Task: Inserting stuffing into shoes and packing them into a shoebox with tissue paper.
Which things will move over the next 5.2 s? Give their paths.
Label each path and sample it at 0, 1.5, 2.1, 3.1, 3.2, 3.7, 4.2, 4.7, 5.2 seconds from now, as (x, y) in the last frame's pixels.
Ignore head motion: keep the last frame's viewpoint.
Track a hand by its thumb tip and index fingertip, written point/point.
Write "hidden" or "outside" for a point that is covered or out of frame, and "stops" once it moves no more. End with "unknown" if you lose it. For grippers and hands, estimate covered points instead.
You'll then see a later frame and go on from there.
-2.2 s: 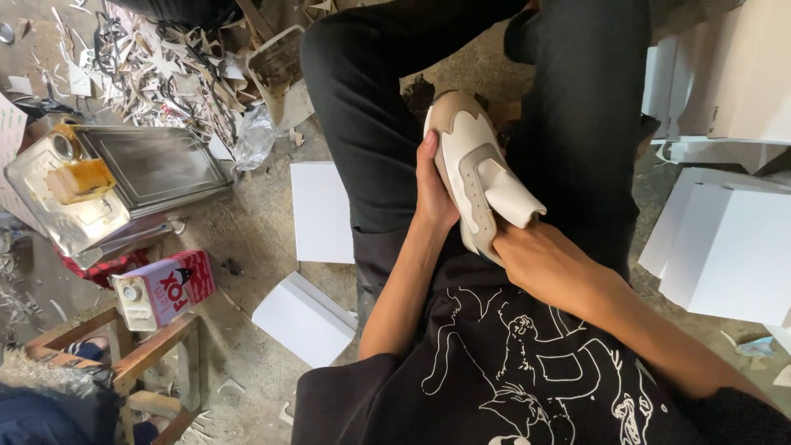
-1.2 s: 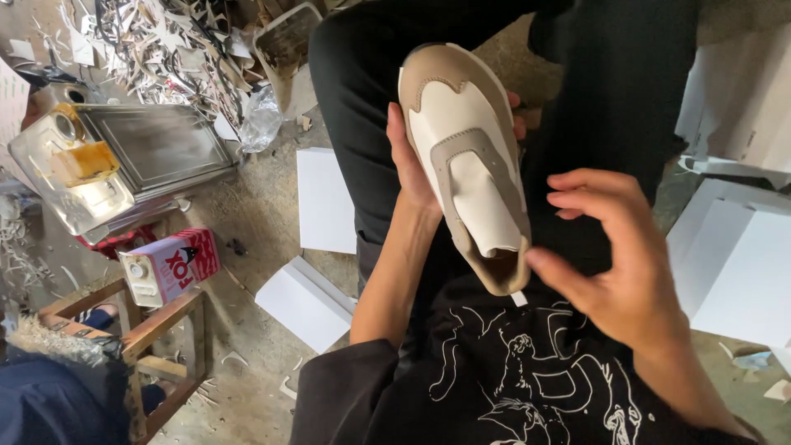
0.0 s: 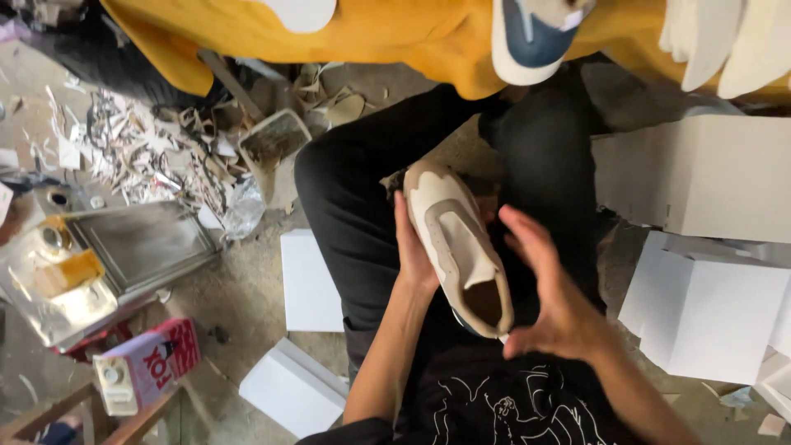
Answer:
beige and white sneaker with navy heel: (457, 247) outside stops
beige and white sneaker with navy heel: (538, 31) (538, 31) (538, 31) (538, 31) (538, 31) (538, 31) outside outside (446, 183)
cream insole: hidden hidden outside (535, 233) (526, 242) (525, 211) (524, 199) (523, 200) (608, 207)
left hand: (399, 192)/(459, 184) (523, 199)/(551, 193) (532, 203)/(558, 196) (521, 246)/(535, 168) (524, 254)/(533, 176) (516, 197)/(521, 147) (480, 5)/(534, 32) (453, 20)/(520, 51) (407, 235)/(450, 226)
right hand: (508, 355)/(514, 217) outside outside (551, 243)/(524, 235) (527, 251)/(503, 246) (524, 257)/(499, 201) (539, 235)/(494, 185) (539, 238)/(495, 185) (552, 254)/(548, 209)

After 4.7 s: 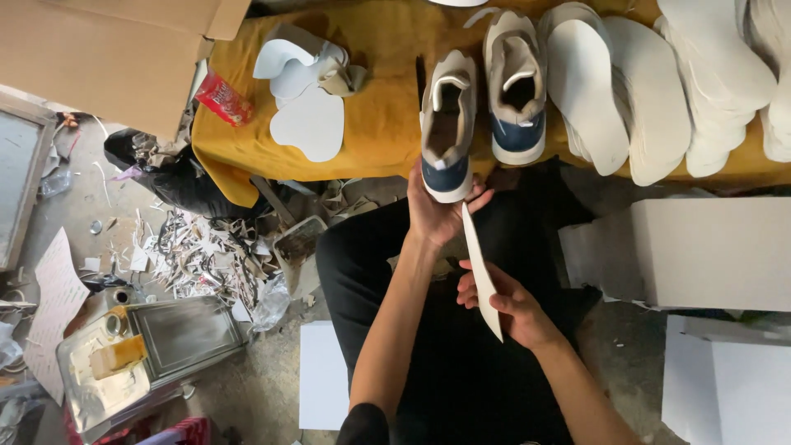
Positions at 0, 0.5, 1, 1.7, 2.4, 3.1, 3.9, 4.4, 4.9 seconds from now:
beige and white sneaker with navy heel: (447, 124) (425, 263) (437, 355) (430, 342) (392, 335) (386, 345) (395, 349) stops
cream insole: (481, 272) (542, 273) (455, 332) (490, 316) (509, 419) (491, 430) (446, 388) hidden hidden
left hand: (416, 152)/(464, 167) (399, 310)/(438, 303) (437, 422)/(448, 435) (432, 339)/(433, 333) (409, 354)/(406, 349) (405, 361)/(399, 357) (350, 321)/(348, 295) (357, 301)/(380, 315) (355, 302)/(377, 314)
right hand: (492, 301)/(462, 263) (506, 315)/(499, 278) (441, 351)/(451, 331) (452, 348)/(458, 316) outside/(546, 438) outside/(500, 427) (447, 410)/(446, 399) (448, 385)/(449, 391) (432, 377)/(430, 379)

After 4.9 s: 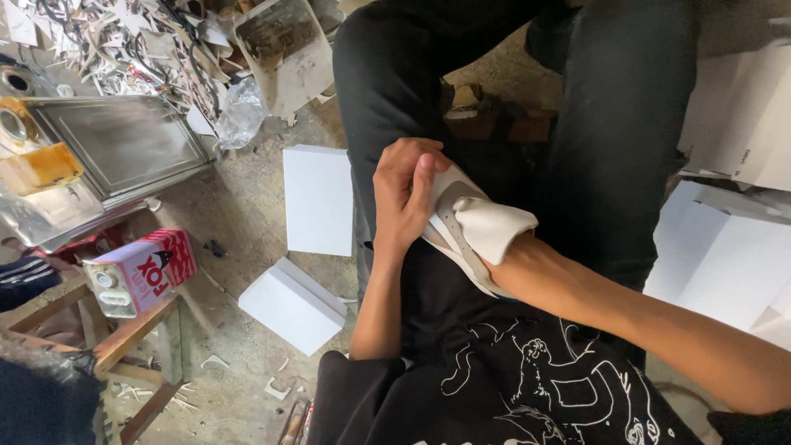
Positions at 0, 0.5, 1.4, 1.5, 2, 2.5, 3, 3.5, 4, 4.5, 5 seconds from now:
beige and white sneaker with navy heel: (470, 225) (469, 231) (473, 234) (474, 235) (477, 235) (478, 240) (473, 242) (499, 222) (537, 200) (510, 188) (499, 186)
left hand: (423, 154)/(447, 172) (431, 159)/(449, 178) (427, 162)/(448, 184) (427, 163)/(448, 180) (430, 160)/(448, 183) (433, 162)/(448, 187) (427, 162)/(446, 192) (446, 170)/(436, 135) (497, 200)/(489, 162) (472, 212)/(451, 159) (469, 204)/(442, 159)
right hand: (486, 249)/(482, 251) (493, 274)/(485, 271) (501, 290)/(489, 279) (521, 312)/(501, 284) (544, 312)/(527, 299) (529, 310)/(529, 305) (507, 301)/(498, 306) (535, 305)/(532, 294) (562, 275)/(556, 247) (529, 222)/(532, 170) (541, 222)/(526, 168)

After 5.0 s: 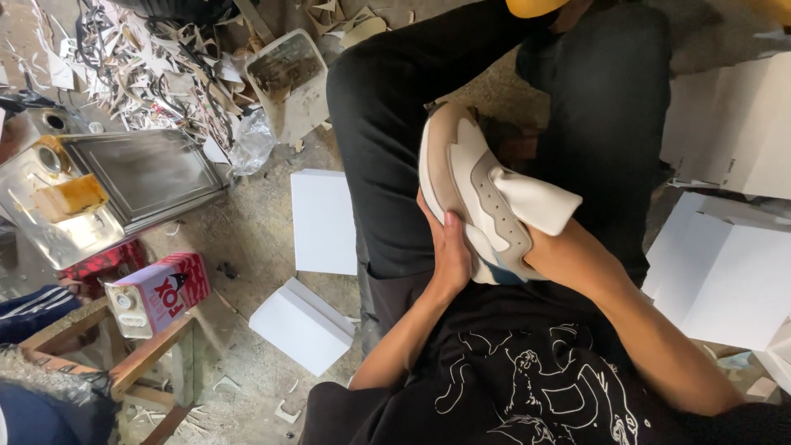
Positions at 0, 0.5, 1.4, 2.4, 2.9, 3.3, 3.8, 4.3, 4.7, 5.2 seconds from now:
beige and white sneaker with navy heel: (480, 195) (477, 193) (498, 219) (498, 225) (496, 224) (503, 218) (489, 204) (500, 225) (481, 216) (478, 207)
left hand: (451, 212)/(427, 173) (450, 201)/(435, 162) (459, 208)/(451, 171) (458, 213)/(453, 171) (459, 213)/(448, 170) (465, 205)/(462, 172) (457, 183)/(466, 174) (448, 197)/(494, 186) (428, 199)/(483, 191) (430, 196)/(472, 178)
right hand: (521, 227)/(503, 177) (499, 232)/(480, 193) (490, 267)/(472, 244) (477, 279)/(468, 273) (479, 287)/(474, 289) (503, 301)/(502, 310) (480, 281)/(488, 297) (514, 344)/(484, 317) (581, 314)/(550, 278) (519, 281)/(504, 293)

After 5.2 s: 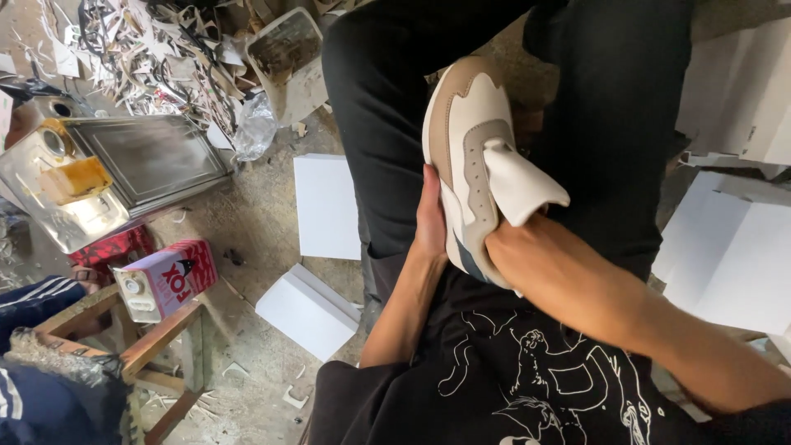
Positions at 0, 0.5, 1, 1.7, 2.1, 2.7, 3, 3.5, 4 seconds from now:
beige and white sneaker with navy heel: (477, 173) (488, 170) (489, 184) (476, 220) (483, 238) outside outside outside outside
left hand: (429, 166)/(472, 147) (451, 151)/(483, 148) (443, 155)/(486, 149) (413, 206)/(470, 186) (402, 206)/(463, 184) outside outside outside (498, 47)/(487, 11)
right hand: (521, 250)/(505, 263) (481, 202)/(472, 215) (469, 206)/(467, 219) (465, 275)/(472, 284) (510, 345)/(515, 362) (504, 100)/outside outside outside outside

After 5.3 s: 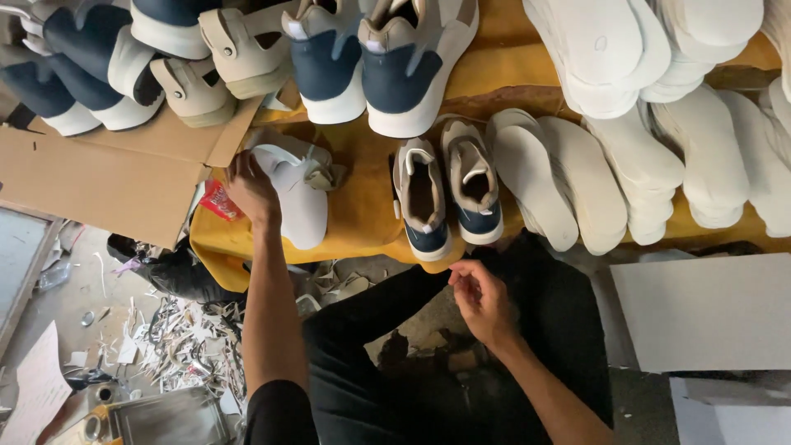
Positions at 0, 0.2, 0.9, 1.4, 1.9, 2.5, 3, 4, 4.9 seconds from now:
curved white cardboard toe stuffing: (279, 164) (275, 161) (390, 279) (387, 286) (383, 282) (379, 286) (375, 291) (389, 291) (464, 280)
left hand: (251, 156)/(252, 151) (249, 166)/(248, 159) (373, 306)/(355, 307) (376, 316)/(364, 329) (363, 311)/(355, 315) (357, 313)/(351, 313) (353, 313)/(339, 311) (365, 330)/(360, 332) (420, 298)/(407, 289)
right hand: (458, 283)/(453, 273) (464, 284)/(459, 272) (421, 318)/(416, 281) (429, 313)/(420, 279) (425, 313)/(416, 283) (419, 324)/(404, 300) (417, 317)/(405, 296) (418, 307)/(418, 281) (499, 306)/(500, 302)

